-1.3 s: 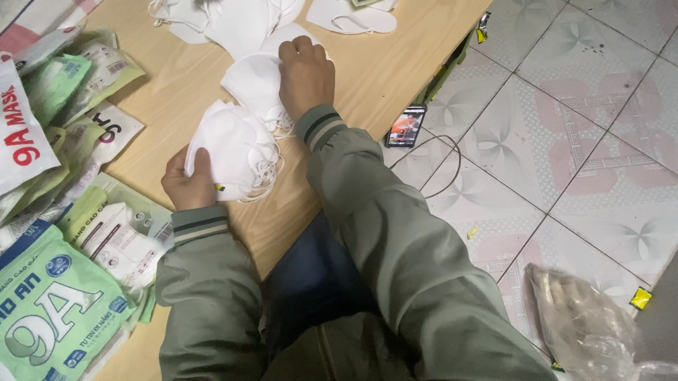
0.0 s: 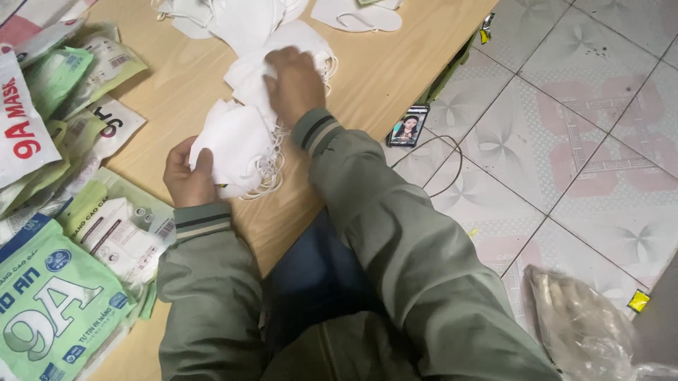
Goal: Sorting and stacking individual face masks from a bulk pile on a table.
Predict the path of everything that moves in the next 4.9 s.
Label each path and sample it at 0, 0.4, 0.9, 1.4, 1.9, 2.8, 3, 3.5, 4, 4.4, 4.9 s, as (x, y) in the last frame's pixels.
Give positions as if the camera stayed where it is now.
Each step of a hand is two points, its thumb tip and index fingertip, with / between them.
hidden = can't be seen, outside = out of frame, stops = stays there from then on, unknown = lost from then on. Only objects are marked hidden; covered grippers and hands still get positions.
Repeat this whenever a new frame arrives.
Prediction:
white folded face mask: (248, 77) (257, 81) (227, 110) (235, 140) (235, 140) hidden hidden hidden hidden hidden hidden
white folded face mask: hidden hidden hidden (256, 78) (257, 69) (233, 141) (233, 141) (233, 141) hidden hidden hidden
white folded face mask: hidden hidden hidden hidden hidden (255, 77) (254, 78) (220, 60) (223, 127) (231, 135) (231, 135)
left hand: (207, 150)/(197, 141) (208, 154)/(208, 143) (150, 143)/(207, 140) (201, 150)/(200, 146) (205, 153)/(205, 142) (204, 147)/(202, 143) (204, 147)/(203, 142) (202, 146)/(201, 137) (198, 146)/(201, 141) (201, 146)/(205, 143) (209, 150)/(192, 135)
right hand: (270, 76)/(267, 62) (294, 75)/(294, 62) (249, 69)/(252, 70) (281, 82)/(290, 58) (283, 64)/(288, 58) (279, 89)/(289, 59) (284, 88)/(289, 69) (244, 67)/(249, 49) (234, 113)/(241, 101) (284, 82)/(297, 43) (273, 58)/(277, 57)

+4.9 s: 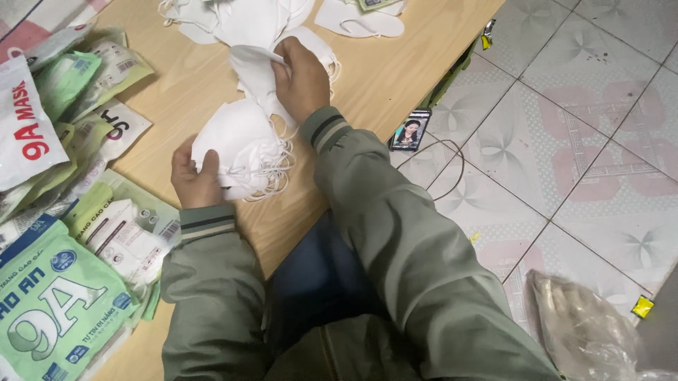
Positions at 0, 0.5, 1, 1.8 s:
white folded face mask: (257, 70) (221, 63) (227, 142) (218, 144)
left hand: (213, 152)/(197, 137) (197, 142)/(210, 141) (199, 148)/(202, 147) (182, 146)/(178, 146)
right hand: (277, 62)/(281, 61) (254, 59)/(259, 51) (232, 129)/(238, 117) (260, 99)/(262, 90)

